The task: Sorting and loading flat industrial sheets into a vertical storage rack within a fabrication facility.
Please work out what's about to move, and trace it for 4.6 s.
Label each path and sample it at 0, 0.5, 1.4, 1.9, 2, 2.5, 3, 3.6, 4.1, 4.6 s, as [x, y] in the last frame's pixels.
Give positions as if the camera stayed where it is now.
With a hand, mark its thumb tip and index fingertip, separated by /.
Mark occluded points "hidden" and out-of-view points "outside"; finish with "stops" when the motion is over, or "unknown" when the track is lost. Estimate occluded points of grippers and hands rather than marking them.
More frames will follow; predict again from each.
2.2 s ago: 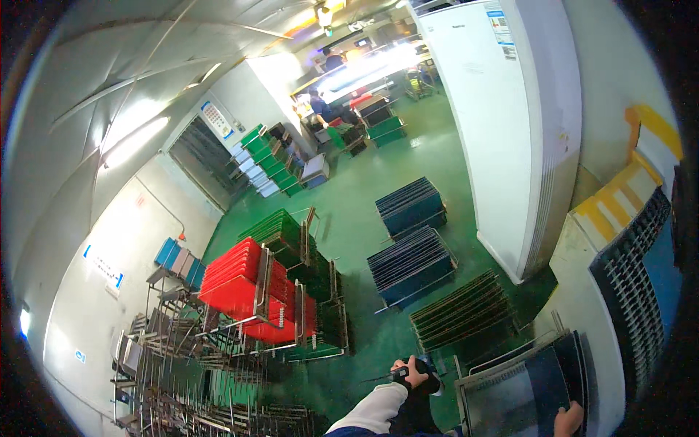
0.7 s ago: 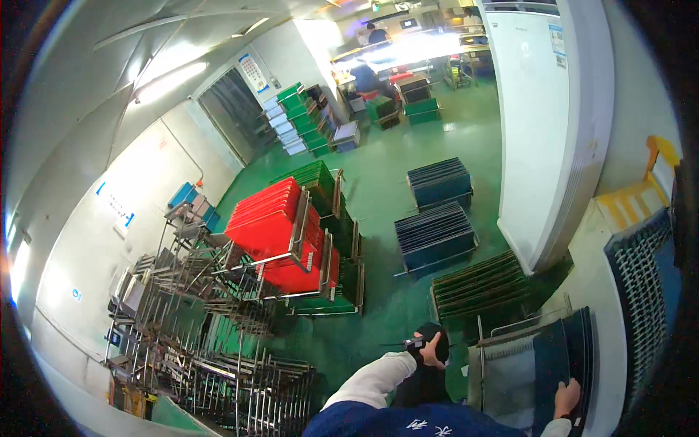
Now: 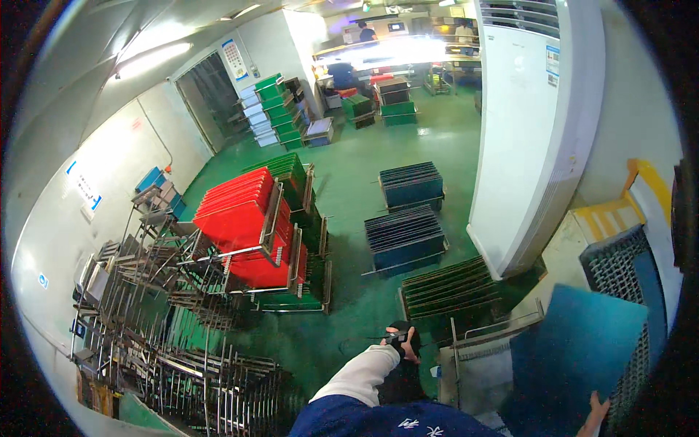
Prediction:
blue flat sheet: [573, 361] [610, 341] [650, 335] [657, 321] [653, 289] stops
blue flat sheet: hidden [532, 371] [532, 371] [532, 371] [532, 371] [532, 371] [528, 369] [535, 373] [585, 359] [601, 350]
left hand: [416, 340]/[410, 325] [415, 346]/[411, 328] [405, 351]/[395, 320] [409, 359]/[402, 321] [409, 358]/[403, 320] [412, 361]/[404, 325] stops
right hand: [597, 392]/[604, 399] [598, 398]/[595, 393] [589, 383]/[579, 386] [605, 361]/[599, 357] [606, 360]/[600, 356] [553, 380]/[560, 376] [542, 386]/[548, 384] [553, 388]/[561, 383] [603, 396]/[613, 392] [579, 403]/[577, 400]

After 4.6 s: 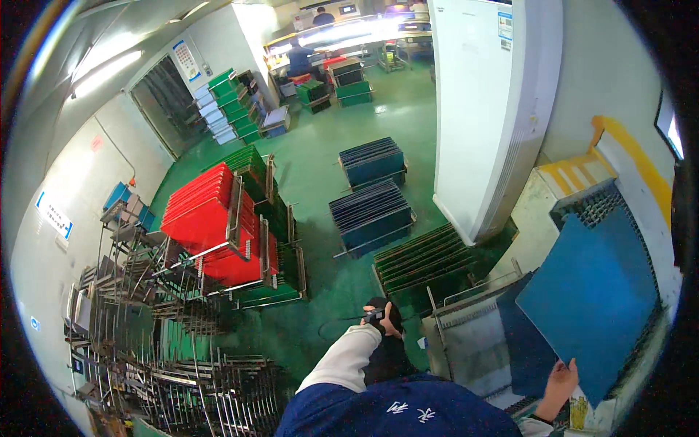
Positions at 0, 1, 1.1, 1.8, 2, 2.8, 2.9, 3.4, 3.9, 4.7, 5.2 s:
blue flat sheet: [590, 306] [577, 313] [577, 313] [584, 303] [586, 302] [592, 291] [595, 293] [614, 286] [618, 282] [614, 271] [614, 271]
right hand: [576, 361]/[573, 358] [555, 351]/[545, 348] [556, 350]/[546, 347] [564, 344]/[556, 341] [566, 343]/[557, 339] [575, 334]/[567, 330] [576, 335]/[569, 331] [580, 329]/[574, 327] [586, 324]/[581, 323] [557, 330]/[557, 329] [541, 341]/[546, 336]

